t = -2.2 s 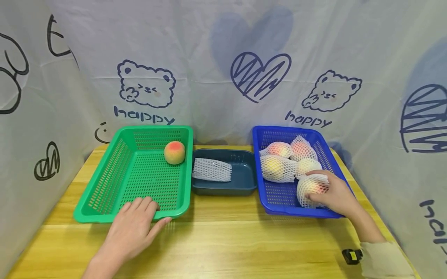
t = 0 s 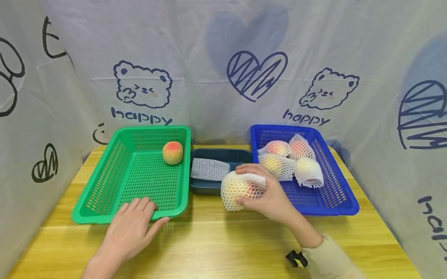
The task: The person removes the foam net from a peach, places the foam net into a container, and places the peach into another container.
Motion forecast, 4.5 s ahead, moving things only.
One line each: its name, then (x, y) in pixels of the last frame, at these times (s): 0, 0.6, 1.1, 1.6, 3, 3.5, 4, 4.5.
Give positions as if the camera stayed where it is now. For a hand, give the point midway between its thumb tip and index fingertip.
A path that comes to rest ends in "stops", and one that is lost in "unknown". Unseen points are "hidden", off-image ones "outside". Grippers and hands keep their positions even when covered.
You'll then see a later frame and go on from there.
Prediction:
peach: (239, 191) (219, 214) (218, 225) (218, 224) (211, 227) stops
white foam net: (242, 191) (220, 213) (218, 225) (219, 224) (211, 227) stops
right hand: (234, 185) (214, 206) (212, 216) (213, 216) (233, 194) (262, 185) (284, 190) (290, 200)

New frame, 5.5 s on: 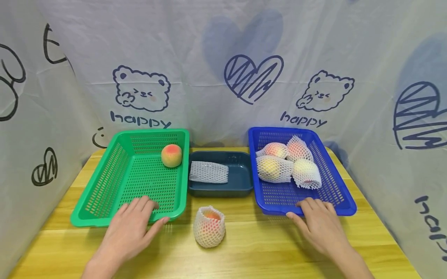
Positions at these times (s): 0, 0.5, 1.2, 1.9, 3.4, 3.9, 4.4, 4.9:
peach: (210, 228) (210, 228) (212, 227) (212, 225) (218, 218) (219, 199) (216, 179) (215, 175)
white foam net: (210, 228) (210, 228) (214, 226) (213, 225) (218, 218) (218, 198) (212, 179) (210, 175)
left hand: (165, 210) (187, 199) (220, 210) (217, 214) (219, 212) (219, 193) (211, 173) (209, 167)
right hand: (287, 206) (287, 206) (287, 206) (287, 206) (287, 206) (286, 205) (269, 179) (236, 167)

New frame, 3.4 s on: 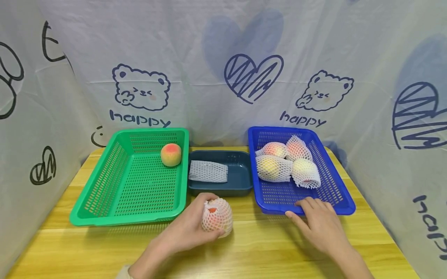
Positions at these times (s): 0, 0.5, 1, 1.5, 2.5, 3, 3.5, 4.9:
peach: (217, 218) (218, 198) (216, 179) (215, 174) (212, 173) (216, 175) (227, 169) (222, 174)
white foam net: (217, 217) (217, 197) (211, 179) (210, 174) (207, 173) (210, 174) (219, 168) (214, 175)
left hand: (218, 211) (219, 192) (211, 173) (209, 167) (209, 163) (208, 162) (195, 158) (196, 173)
right hand: (286, 205) (286, 204) (269, 179) (236, 166) (219, 168) (223, 169) (234, 164) (228, 168)

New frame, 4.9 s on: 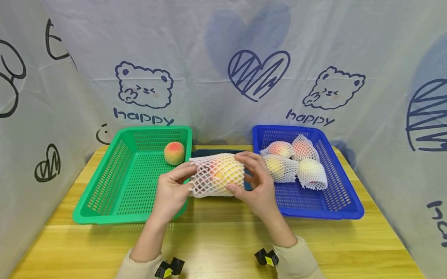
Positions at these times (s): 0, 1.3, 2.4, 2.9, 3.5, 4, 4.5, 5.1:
peach: (225, 174) (216, 179) (209, 173) (199, 169) (172, 156) (162, 142) (165, 148) (169, 165)
white foam net: (217, 175) (210, 179) (222, 172) (227, 169) (230, 151) (217, 153) (210, 166) (209, 174)
left hand: (198, 173) (207, 178) (201, 170) (194, 166) (171, 152) (163, 137) (167, 145) (172, 161)
right hand: (230, 169) (226, 174) (243, 161) (248, 158) (245, 138) (229, 142) (221, 155) (218, 164)

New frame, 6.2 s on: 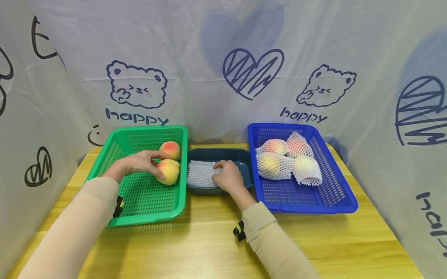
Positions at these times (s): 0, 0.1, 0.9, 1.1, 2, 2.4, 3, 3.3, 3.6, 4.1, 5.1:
left hand: (170, 166) (170, 166) (168, 153) (164, 142) (143, 176) (153, 202) (155, 214) stops
right hand: (213, 170) (213, 169) (211, 158) (216, 154) (272, 157) (290, 160) (294, 157) (292, 161) (289, 164) (291, 168) (289, 164)

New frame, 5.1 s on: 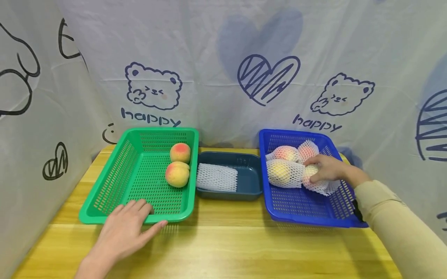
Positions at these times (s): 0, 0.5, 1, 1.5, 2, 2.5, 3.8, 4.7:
peach in white foam net: (317, 178) (323, 170) (327, 163) (319, 163) (273, 186) (240, 214) (226, 232) (209, 221)
right hand: (300, 172) (305, 163) (314, 153) (311, 152) (268, 179) (234, 208) (220, 228) (229, 218)

